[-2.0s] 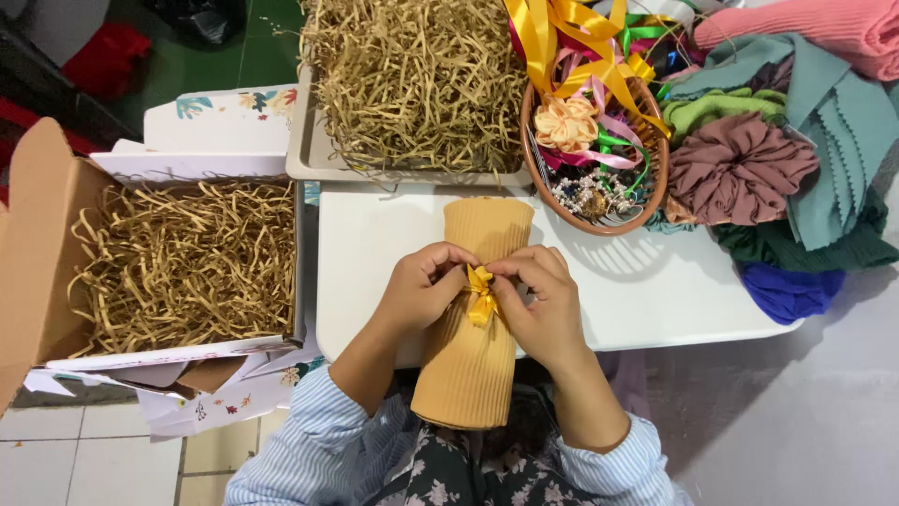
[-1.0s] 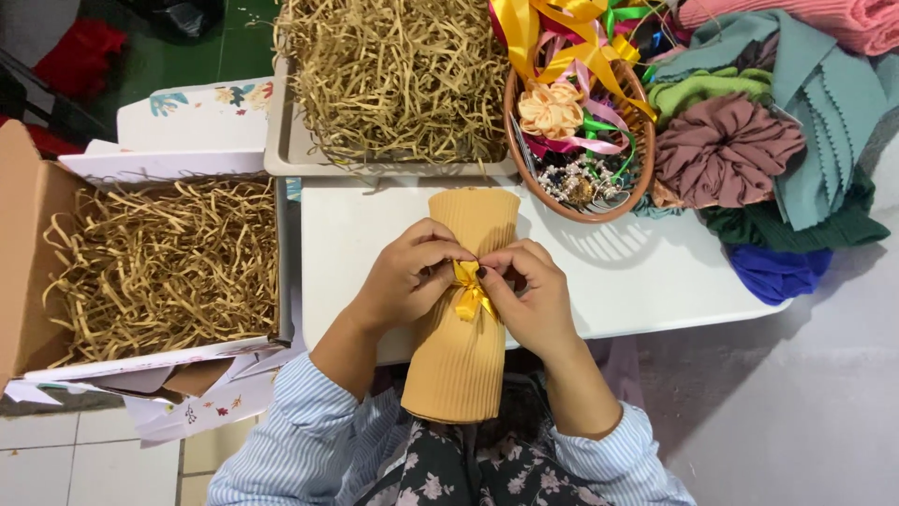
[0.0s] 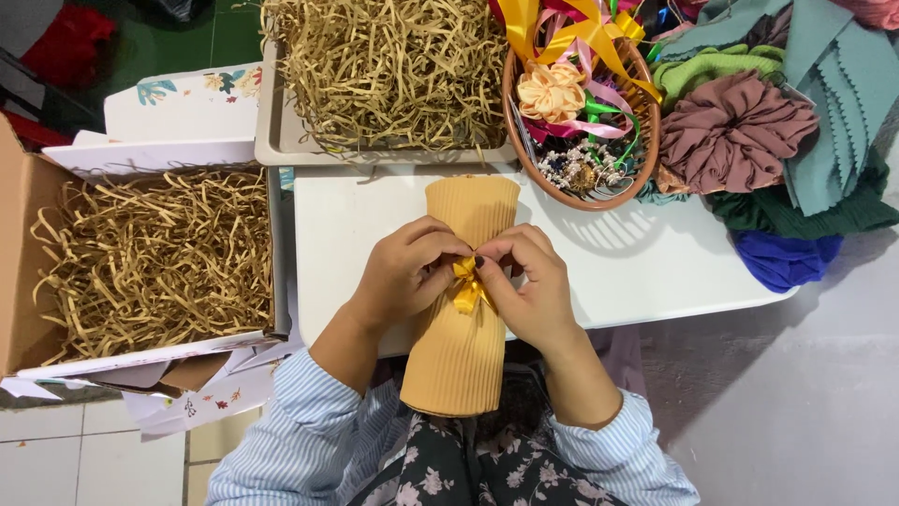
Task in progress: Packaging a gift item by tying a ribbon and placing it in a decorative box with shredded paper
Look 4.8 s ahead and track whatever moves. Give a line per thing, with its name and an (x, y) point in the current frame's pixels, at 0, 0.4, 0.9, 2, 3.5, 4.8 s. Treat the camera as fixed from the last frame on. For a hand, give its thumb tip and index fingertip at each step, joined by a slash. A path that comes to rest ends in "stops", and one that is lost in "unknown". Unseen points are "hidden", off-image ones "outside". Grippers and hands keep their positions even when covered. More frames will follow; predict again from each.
left hand: (459, 260)/(470, 250) (454, 251)/(463, 249) (457, 256)/(459, 254) (454, 259)/(457, 257) (452, 250)/(456, 248) (435, 259)/(437, 252)

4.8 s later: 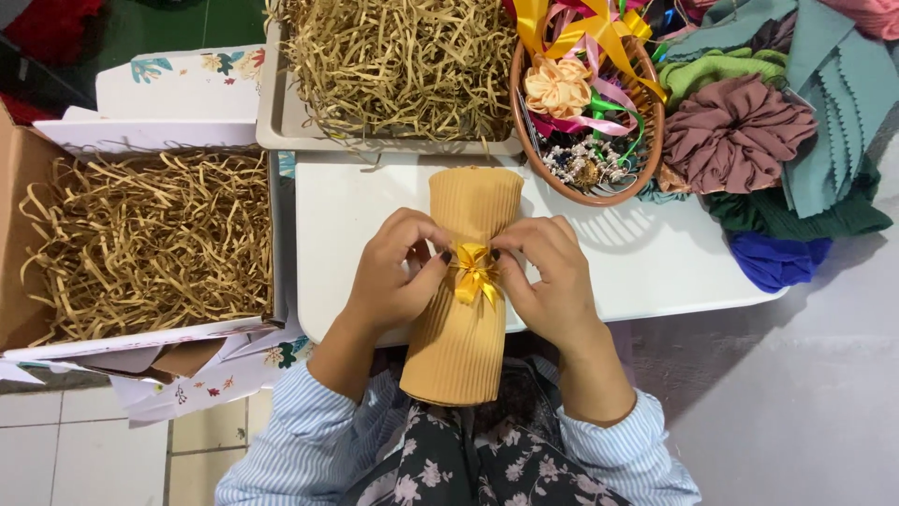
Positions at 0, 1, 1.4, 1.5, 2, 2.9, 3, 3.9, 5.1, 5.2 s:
left hand: (441, 251)/(445, 244) (470, 262)/(467, 257) (468, 276)/(466, 261) (466, 278)/(466, 263) (466, 286)/(468, 265) (449, 303)/(448, 292) (457, 305)/(454, 292) (460, 284)/(460, 282) (478, 294)/(466, 286) (474, 290)/(461, 284)
right hand: (502, 247)/(490, 245) (499, 253)/(492, 247) (491, 254)/(480, 250) (489, 251)/(478, 248) (490, 254)/(476, 250) (495, 296)/(492, 273) (507, 277)/(500, 269) (483, 279)/(479, 269) (481, 289)/(485, 285) (481, 289)/(485, 286)

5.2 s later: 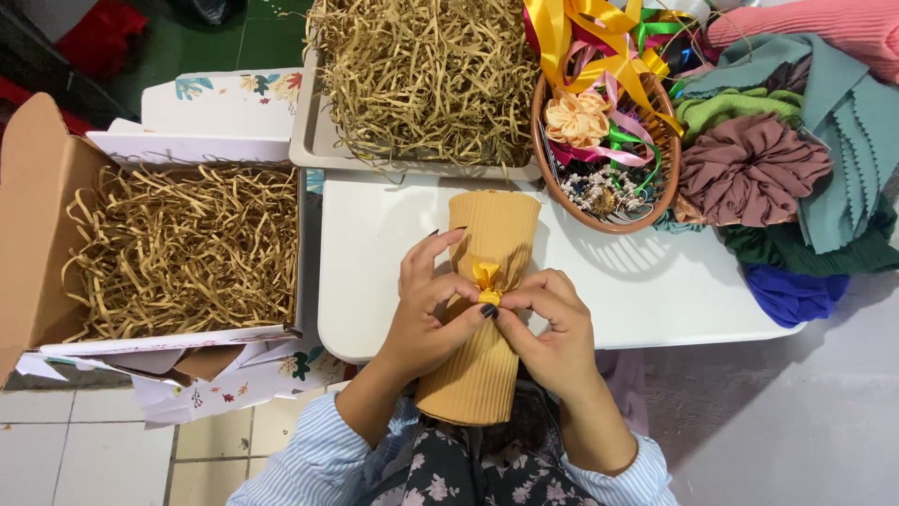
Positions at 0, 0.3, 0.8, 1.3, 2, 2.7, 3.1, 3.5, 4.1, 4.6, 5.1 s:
left hand: (491, 307)/(478, 301) (487, 306)/(479, 302) (487, 320)/(483, 310) (481, 322)/(483, 310) (482, 324)/(480, 310) (452, 293)/(461, 287) (474, 292)/(478, 279) (474, 300)/(490, 287) stops
right hand: (497, 307)/(502, 303) (499, 304)/(501, 302) (511, 311)/(518, 289) (512, 295)/(511, 288) (516, 289)/(509, 283) (500, 269)/(490, 260) (506, 273)/(498, 266) (503, 273)/(491, 265) (501, 278)/(492, 268) (502, 273)/(494, 269) (507, 271)/(499, 271)

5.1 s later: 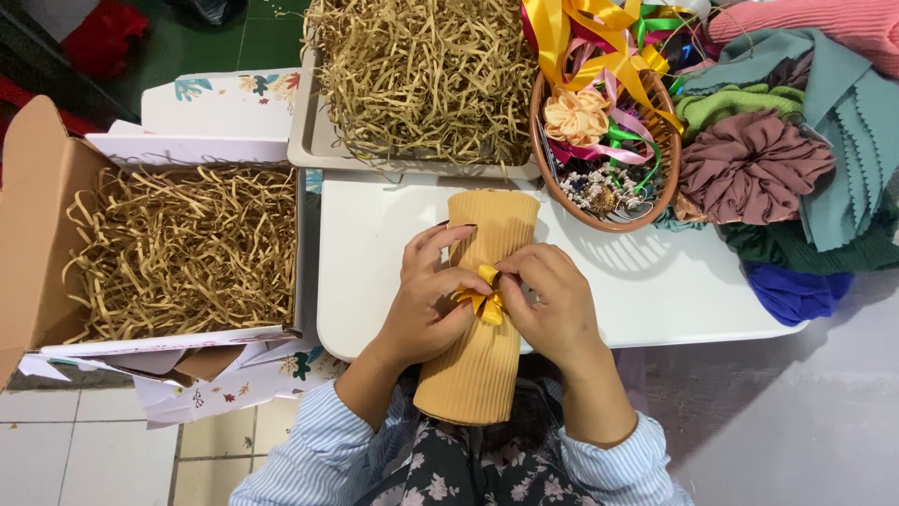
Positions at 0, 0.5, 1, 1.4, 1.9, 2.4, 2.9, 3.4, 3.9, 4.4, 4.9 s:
rolled tan pleated fabric: (478, 306) (478, 305) (479, 303) (482, 311) (474, 296) (497, 277) (500, 273) (503, 274) (502, 275) (497, 277) (498, 283)
yellow satin ribbon bow: (486, 295) (486, 292) (487, 290) (483, 300) (478, 300) (497, 270) (500, 266) (501, 267) (500, 270) (496, 273) (496, 277)
left hand: (473, 298)/(487, 291) (475, 295)/(483, 291) (466, 299)/(469, 269) (462, 331)/(452, 291) (422, 314)/(453, 257) (419, 315)/(428, 230) (391, 300)/(348, 260) (406, 303)/(393, 299) (392, 289)/(392, 297) (415, 322)/(397, 313) (415, 338)/(374, 300)
right hand: (505, 271)/(496, 271) (504, 268)/(500, 267) (517, 275)/(517, 260) (514, 280)/(503, 248) (491, 393)/(507, 291) (562, 335)/(574, 241) (601, 298)/(622, 289) (594, 300)/(601, 296) (593, 300)/(597, 304) (583, 311)/(591, 294) (587, 316)/(610, 276)

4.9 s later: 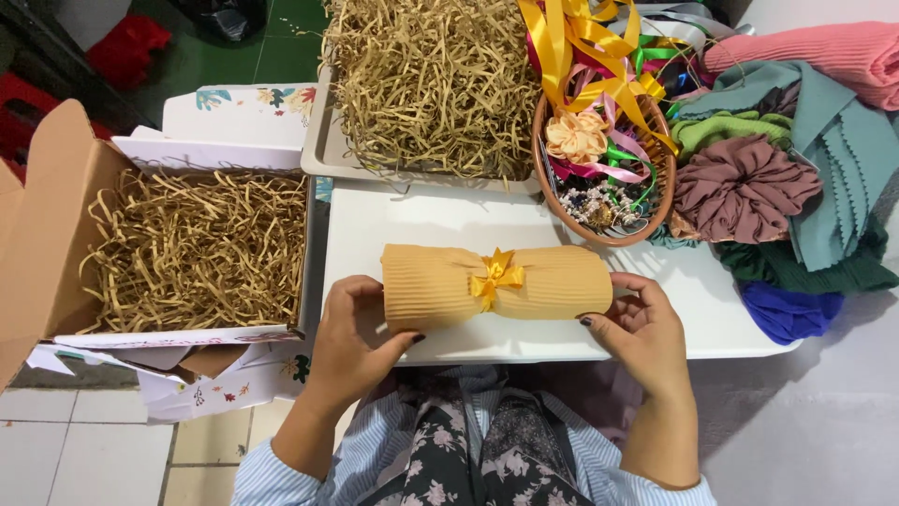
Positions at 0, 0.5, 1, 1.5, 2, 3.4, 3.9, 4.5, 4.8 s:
left hand: (415, 333)/(378, 295) (402, 308)/(387, 295) (386, 312)/(373, 281) (407, 285)/(412, 291) (414, 310)/(389, 297) (414, 296)/(394, 272) (394, 302)/(384, 312) (450, 328)/(452, 243) (460, 322)/(464, 244)
right hand: (583, 320)/(607, 282) (581, 311)/(591, 301) (584, 312)/(601, 290) (583, 300)/(590, 296) (584, 303)/(591, 303) (585, 326)/(600, 306) (601, 303)/(598, 300) (578, 301)/(583, 277) (550, 298)/(555, 282)

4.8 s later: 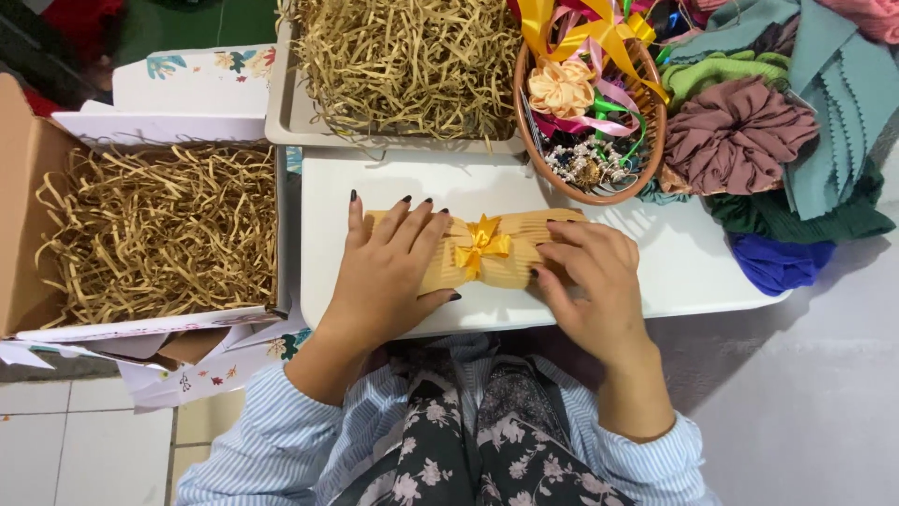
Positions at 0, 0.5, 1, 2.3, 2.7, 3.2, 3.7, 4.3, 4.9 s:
left hand: (445, 296)/(445, 214) (457, 290)/(459, 215) (461, 285)/(461, 219) (461, 296)/(472, 232) (467, 299)/(472, 245) (425, 303)/(425, 218) (383, 311)/(352, 270) (383, 289)/(381, 272) (377, 292)/(382, 275)
right hand: (537, 266)/(541, 250) (473, 268)/(474, 266) (485, 269)/(490, 283) (529, 241)/(517, 242) (507, 251)/(507, 240) (553, 261)/(576, 219) (582, 274)/(587, 263) (570, 286)/(576, 273) (574, 283)/(578, 253)

